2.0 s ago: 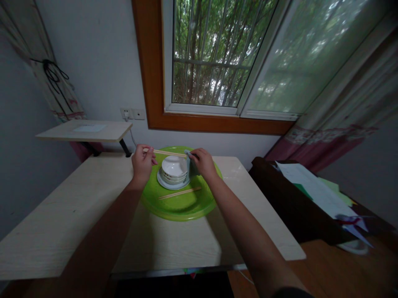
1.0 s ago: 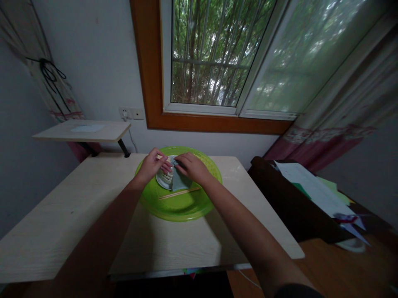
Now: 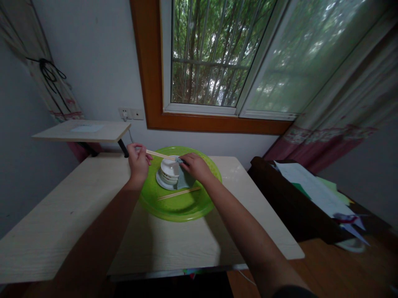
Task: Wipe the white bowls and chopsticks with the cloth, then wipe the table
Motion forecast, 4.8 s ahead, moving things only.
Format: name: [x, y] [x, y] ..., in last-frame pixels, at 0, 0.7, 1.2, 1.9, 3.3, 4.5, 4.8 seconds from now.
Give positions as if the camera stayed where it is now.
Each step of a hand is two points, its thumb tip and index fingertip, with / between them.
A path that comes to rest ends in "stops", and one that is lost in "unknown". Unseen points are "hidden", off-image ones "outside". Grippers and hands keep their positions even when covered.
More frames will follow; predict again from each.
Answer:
grey-blue cloth: [185, 175] [193, 163] [185, 160] [180, 166] [194, 159] [180, 167] [180, 168]
pair of wooden chopsticks: [159, 155] [163, 155] [176, 162] [175, 162] [161, 156] [171, 160] [159, 156]
left hand: [145, 147]/[141, 147] [143, 148]/[140, 147] [170, 158]/[169, 156] [169, 157]/[166, 158] [140, 146]/[142, 149] [162, 153]/[159, 153] [141, 146]/[140, 146]
right hand: [181, 164]/[178, 160] [193, 153]/[192, 152] [179, 162]/[177, 154] [177, 166]/[178, 165] [195, 150]/[195, 151] [181, 164]/[179, 161] [181, 167]/[180, 162]

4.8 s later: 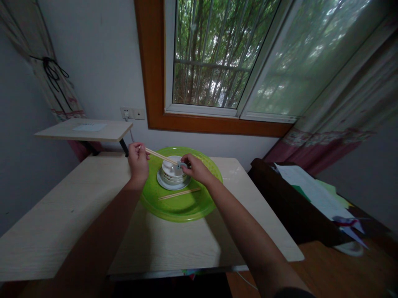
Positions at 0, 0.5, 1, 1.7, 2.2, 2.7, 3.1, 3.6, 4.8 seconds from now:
grey-blue cloth: [181, 168] [192, 162] [192, 162] [192, 162] [193, 162] [191, 164] stops
pair of wooden chopsticks: [160, 156] [161, 160] [174, 169] [182, 189] [180, 192] [180, 192] [180, 192] [182, 197] hidden
left hand: [143, 146]/[142, 146] [143, 147]/[141, 147] [166, 155]/[161, 152] [182, 180]/[184, 178] [175, 190]/[175, 193] [170, 198]/[169, 195] [167, 200]/[167, 194] [167, 199]/[167, 197] unknown
right hand: [182, 168]/[181, 162] [193, 157]/[193, 154] [196, 156]/[196, 153] [195, 156]/[195, 153] [195, 157]/[194, 154] [194, 159]/[193, 156] [193, 160]/[192, 158] stops

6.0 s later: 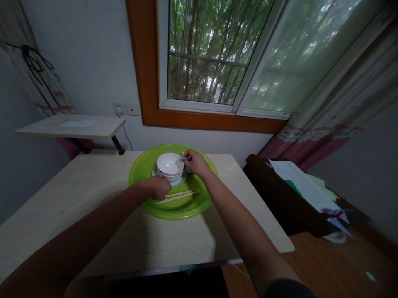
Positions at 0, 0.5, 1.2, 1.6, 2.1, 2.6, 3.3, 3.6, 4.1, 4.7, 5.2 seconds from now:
grey-blue cloth: [185, 163] [185, 163] [185, 164] [186, 162] [204, 154] [190, 155] [184, 158] [186, 156] [182, 166] stops
pair of wooden chopsticks: [177, 194] [177, 194] [176, 192] [176, 190] [179, 171] [175, 164] [178, 161] [178, 159] [179, 161] [181, 166] [182, 168]
left hand: [162, 197]/[161, 195] [166, 197]/[165, 198] [163, 198]/[162, 199] [167, 194]/[166, 195] [171, 180]/[164, 182] [172, 173]/[168, 175] [174, 172]/[170, 176] [174, 172]/[169, 176] [176, 174]/[169, 177] [173, 165]/[168, 173] [168, 157]/[168, 153]
right hand: [186, 160]/[184, 158] [186, 160]/[184, 158] [186, 161]/[184, 158] [187, 157]/[186, 154] [214, 144]/[216, 142] [195, 148]/[194, 146] [187, 150]/[191, 150] [191, 148]/[191, 147] [187, 151]/[191, 149] [184, 154]/[190, 149] [178, 161]/[184, 154]

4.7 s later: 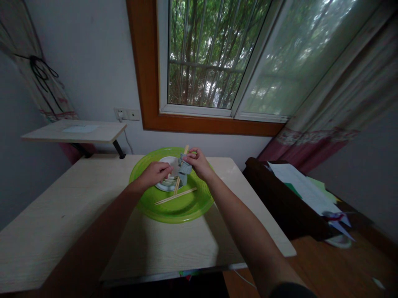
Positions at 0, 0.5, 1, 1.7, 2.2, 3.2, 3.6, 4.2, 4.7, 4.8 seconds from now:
pair of wooden chopsticks: [181, 170] [182, 172] [179, 171] [156, 155] [163, 156] [173, 161] [153, 155] [158, 157] [172, 164] [174, 166]
left hand: [173, 169]/[168, 177] [169, 161]/[169, 157] [170, 162]/[169, 163] [138, 149]/[138, 151] [145, 150]/[145, 151] [163, 157]/[162, 159] [135, 148]/[135, 152] [139, 148]/[141, 151] [162, 155]/[160, 157] [166, 158]/[164, 160]
right hand: [184, 158]/[190, 153] [178, 165]/[184, 157] [175, 170]/[175, 166] [179, 164]/[179, 162] [179, 165]/[181, 163] [177, 165]/[179, 164] [179, 164]/[181, 161] [179, 167]/[181, 164] stops

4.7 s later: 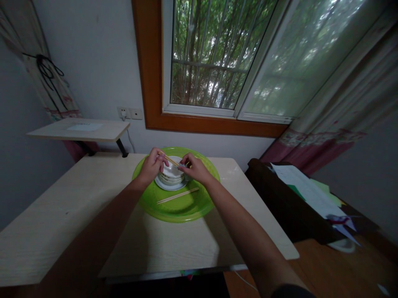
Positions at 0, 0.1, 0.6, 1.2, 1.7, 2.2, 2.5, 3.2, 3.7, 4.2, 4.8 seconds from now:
grey-blue cloth: [183, 171] [183, 171] [186, 174] [187, 174] [186, 174] [186, 171] [188, 164] [184, 168] [187, 165] [186, 167] [190, 165]
pair of wooden chopsticks: [174, 163] [176, 165] [174, 162] [160, 154] [163, 151] [154, 148] [168, 149] [172, 161] stops
left hand: [165, 154]/[163, 156] [169, 157]/[167, 159] [165, 154]/[164, 158] [147, 146]/[145, 146] [166, 153]/[165, 156] [155, 149]/[155, 151] [164, 154]/[164, 154] [172, 165]/[171, 163] [170, 163]/[169, 163] [169, 164]/[169, 164] [168, 161]/[167, 161]
right hand: [179, 168]/[183, 164] [179, 167]/[183, 163] [179, 166]/[182, 163] [180, 167]/[183, 164] [179, 167]/[182, 164] [183, 160]/[186, 158] [189, 155]/[190, 156] [179, 165]/[175, 161] [185, 161]/[183, 158] [183, 163]/[179, 159] [190, 159]/[186, 158]

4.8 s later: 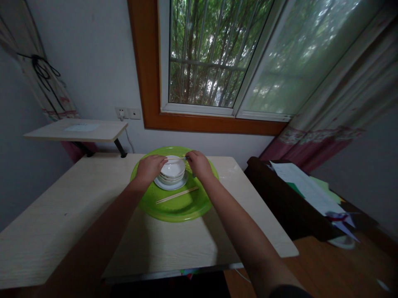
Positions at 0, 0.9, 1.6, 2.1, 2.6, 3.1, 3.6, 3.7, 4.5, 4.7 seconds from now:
grey-blue cloth: [188, 164] [188, 165] [183, 173] [188, 165] [183, 168] [187, 162] [187, 163] [185, 164] [185, 177] [184, 176]
left hand: [166, 161]/[166, 161] [162, 156]/[163, 157] [171, 164]/[170, 165] [157, 153]/[159, 154] [170, 164]/[171, 166] [158, 155]/[160, 158] [159, 156]/[160, 159] [161, 157]/[162, 161] [168, 161]/[169, 163] [162, 156]/[164, 159]
right hand: [189, 159]/[185, 158] [185, 159]/[182, 158] [178, 166]/[175, 163] [184, 159]/[183, 158] [177, 165]/[175, 161] [184, 161]/[180, 158] [183, 162]/[180, 160] [182, 163]/[178, 161] stops

